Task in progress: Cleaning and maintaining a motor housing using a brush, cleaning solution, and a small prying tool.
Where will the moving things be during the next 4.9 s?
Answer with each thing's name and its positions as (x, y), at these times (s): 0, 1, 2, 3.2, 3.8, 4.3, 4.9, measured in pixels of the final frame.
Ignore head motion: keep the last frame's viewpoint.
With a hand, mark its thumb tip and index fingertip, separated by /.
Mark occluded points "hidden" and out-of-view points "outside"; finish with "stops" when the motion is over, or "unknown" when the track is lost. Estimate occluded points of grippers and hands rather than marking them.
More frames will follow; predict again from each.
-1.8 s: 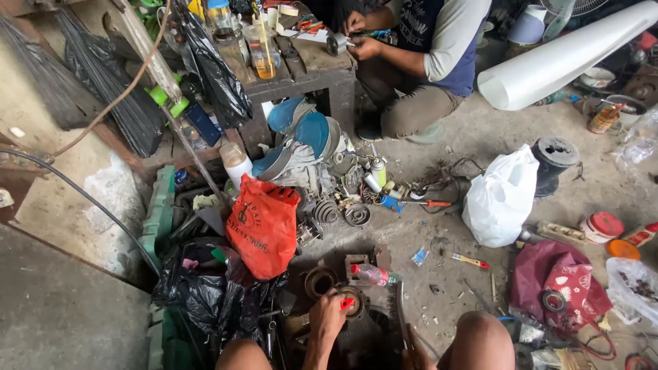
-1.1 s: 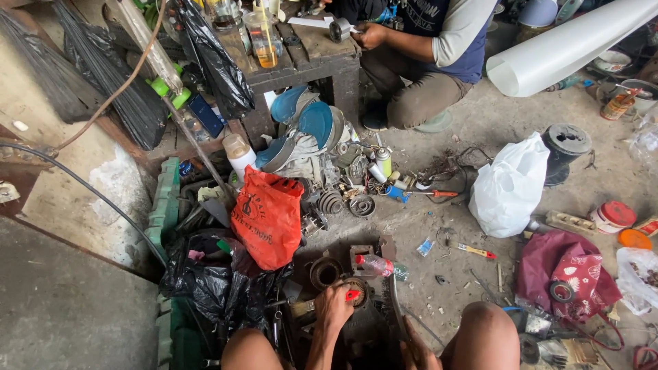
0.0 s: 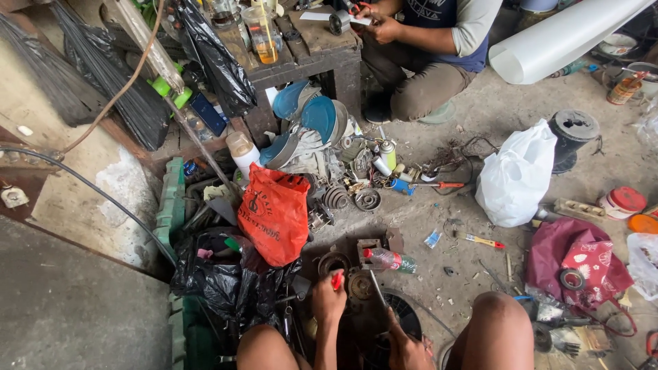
small paintbrush with red-tipped handle: (337, 282) (331, 279) (335, 280) (335, 289) (346, 292) stops
wire brush with yellow handle: (381, 301) (372, 264) (373, 293) (366, 277) (376, 286) (372, 279) (377, 288)
left hand: (341, 281)/(342, 272) (344, 271)/(336, 268) (340, 277)/(339, 277) (360, 297)/(333, 289) (365, 305)/(342, 290) (368, 305)/(349, 292) (367, 307)/(349, 294)
right hand: (398, 339)/(391, 311) (376, 293)/(377, 269) (383, 328)/(379, 301) (383, 301)/(373, 281) (391, 308)/(380, 288) (391, 291)/(375, 279) (396, 310)/(380, 287)

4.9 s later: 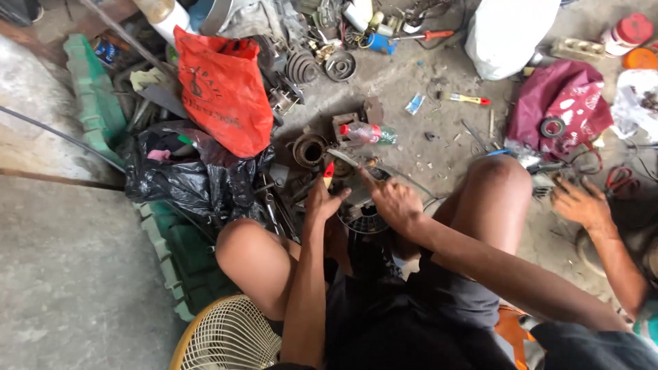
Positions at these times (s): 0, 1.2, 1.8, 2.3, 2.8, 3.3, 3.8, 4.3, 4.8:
wire brush with yellow handle: (357, 168) (369, 174) (372, 179) (372, 169) (375, 166) (372, 165) (372, 170) (373, 177) (378, 186)
left hand: (349, 188)/(329, 178) (349, 187)/(333, 182) (352, 192)/(336, 185) (352, 193)/(336, 189) (349, 191)/(335, 189) (349, 192)/(336, 190) (349, 193)/(334, 192) (347, 197)/(334, 195) (347, 202)/(337, 198)
right hand: (380, 188)/(361, 167) (381, 192)/(383, 190) (389, 199)/(371, 179) (379, 189)/(374, 173) (383, 174)/(380, 165) (375, 173)/(371, 158) (373, 181)/(370, 165) (382, 191)/(376, 174) (384, 199)/(379, 184)

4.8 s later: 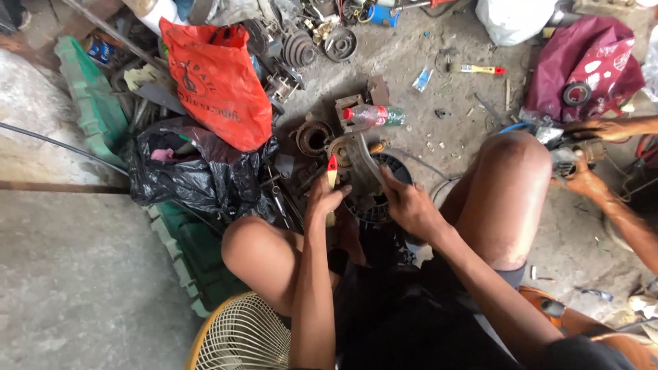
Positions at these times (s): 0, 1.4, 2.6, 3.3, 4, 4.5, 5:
small paintbrush with red-tipped handle: (332, 178) (333, 176) (321, 133) (321, 136) (315, 147) (290, 145) (288, 148)
wire brush with yellow handle: (377, 174) (381, 178) (424, 181) (406, 157) (315, 115) (291, 115) (287, 117)
clear plastic bottle with red cap: (374, 116) (374, 116) (374, 116) (374, 116) (374, 116) (381, 111) (399, 91)
left hand: (349, 189)/(338, 186) (352, 188)/(340, 183) (322, 135)/(325, 127) (324, 136)/(324, 129) (327, 127)/(323, 130) (295, 126)/(283, 131) (293, 129)/(281, 136)
right hand: (384, 187)/(378, 171) (391, 194)/(385, 181) (427, 207)/(425, 176) (414, 183)/(423, 154) (332, 108)/(335, 96) (377, 128)/(385, 102) (400, 118)/(373, 99)

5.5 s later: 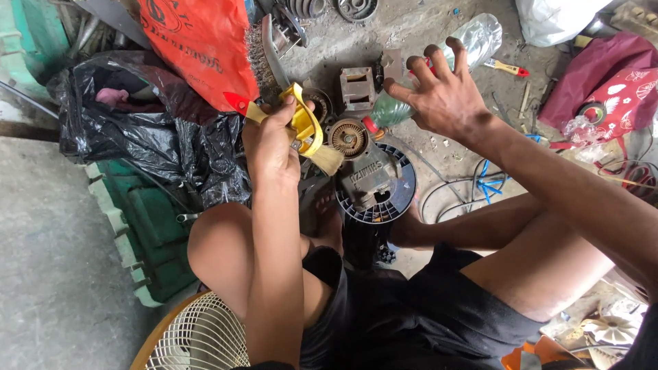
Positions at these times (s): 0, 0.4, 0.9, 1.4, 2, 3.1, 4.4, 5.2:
small paintbrush with red-tipped handle: (284, 131) (286, 135) (302, 129) (321, 126) (318, 109) (344, 119) (262, 103) (256, 109)
wire brush with yellow handle: (288, 92) (288, 93) (311, 83) (355, 86) (429, 122) (424, 128) (361, 152) (368, 163)
clear plastic bottle with red cap: (434, 75) (407, 95) (418, 92) (437, 95) stops
left hand: (290, 101)/(289, 97) (292, 103)/(281, 103) (312, 97)/(295, 102) (354, 112)/(326, 117) (327, 114)/(326, 104) (354, 130)/(360, 122) (273, 103)/(273, 97) (272, 117)/(270, 107)
right hand: (422, 102)/(390, 83) (400, 118)/(397, 76) (402, 102)/(429, 79) (387, 84)/(384, 104) (427, 123)/(420, 139) (424, 140)/(418, 153) (385, 182)/(379, 157) (397, 181)/(394, 180)

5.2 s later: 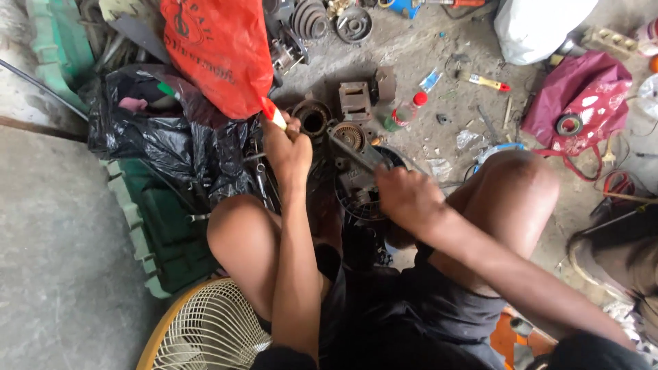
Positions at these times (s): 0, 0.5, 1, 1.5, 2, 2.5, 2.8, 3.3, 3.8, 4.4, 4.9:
small paintbrush with red-tipped handle: (279, 118) (295, 151) (324, 174) (323, 174) (323, 169) (327, 168) (326, 173) (326, 174) (325, 178) (320, 165) (317, 155)
wire brush with yellow handle: (366, 166) (352, 133) (352, 146) (347, 139) (343, 139) (350, 137) (358, 155) (355, 154) (357, 160) (350, 138) (250, 87)
left hand: (291, 125)/(289, 117) (320, 160)/(288, 154) (349, 177)/(334, 163) (346, 167)/(334, 158) (349, 167)/(334, 158) (346, 172)/(333, 164) (345, 173)/(332, 170) (346, 175)/(338, 167) (345, 178)/(336, 166) (373, 194)/(365, 179) (386, 232)/(376, 219)
right hand: (390, 181)/(388, 181) (371, 148)/(374, 129) (354, 177)/(365, 166) (351, 170)/(359, 156) (351, 175)/(360, 152) (355, 167)/(365, 155) (373, 183)/(375, 171) (369, 184)/(372, 166) (369, 190)/(371, 177) (336, 147)/(336, 148) (331, 168)/(313, 162)

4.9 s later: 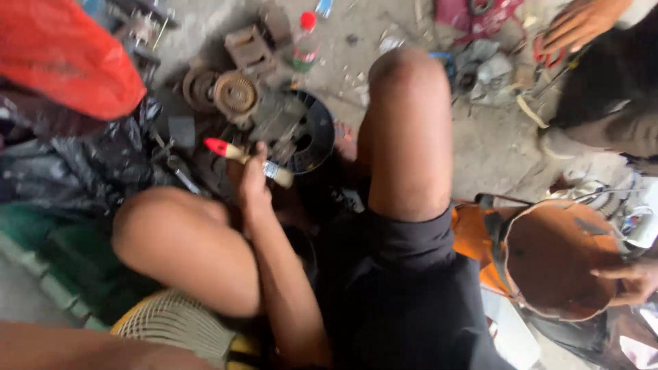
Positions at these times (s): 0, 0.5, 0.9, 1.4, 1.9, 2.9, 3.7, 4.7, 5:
small paintbrush with red-tipped handle: (248, 160) (249, 171) (249, 182) (254, 185) (247, 188) (254, 187) (257, 177) stops
wire brush with yellow handle: (128, 116) (20, 101) (254, 144) (239, 142) (249, 131) (260, 136) (273, 117) (272, 125) (288, 139)
left hand: (343, 211)/(331, 201) (289, 202)/(274, 199) (268, 170)/(252, 170) (276, 177)/(262, 171) (270, 181)/(259, 175) (270, 175)/(252, 172) (283, 170)/(263, 167) (284, 170)/(267, 169) (283, 172)/(265, 172)
right hand: (267, 168)/(248, 168) (112, 106)/(82, 91) (272, 175)/(275, 153) (263, 175)/(269, 155) (267, 169)/(276, 153) (279, 167)/(287, 150) (285, 159)/(290, 133) (287, 169)/(290, 133) (294, 173)/(303, 153)

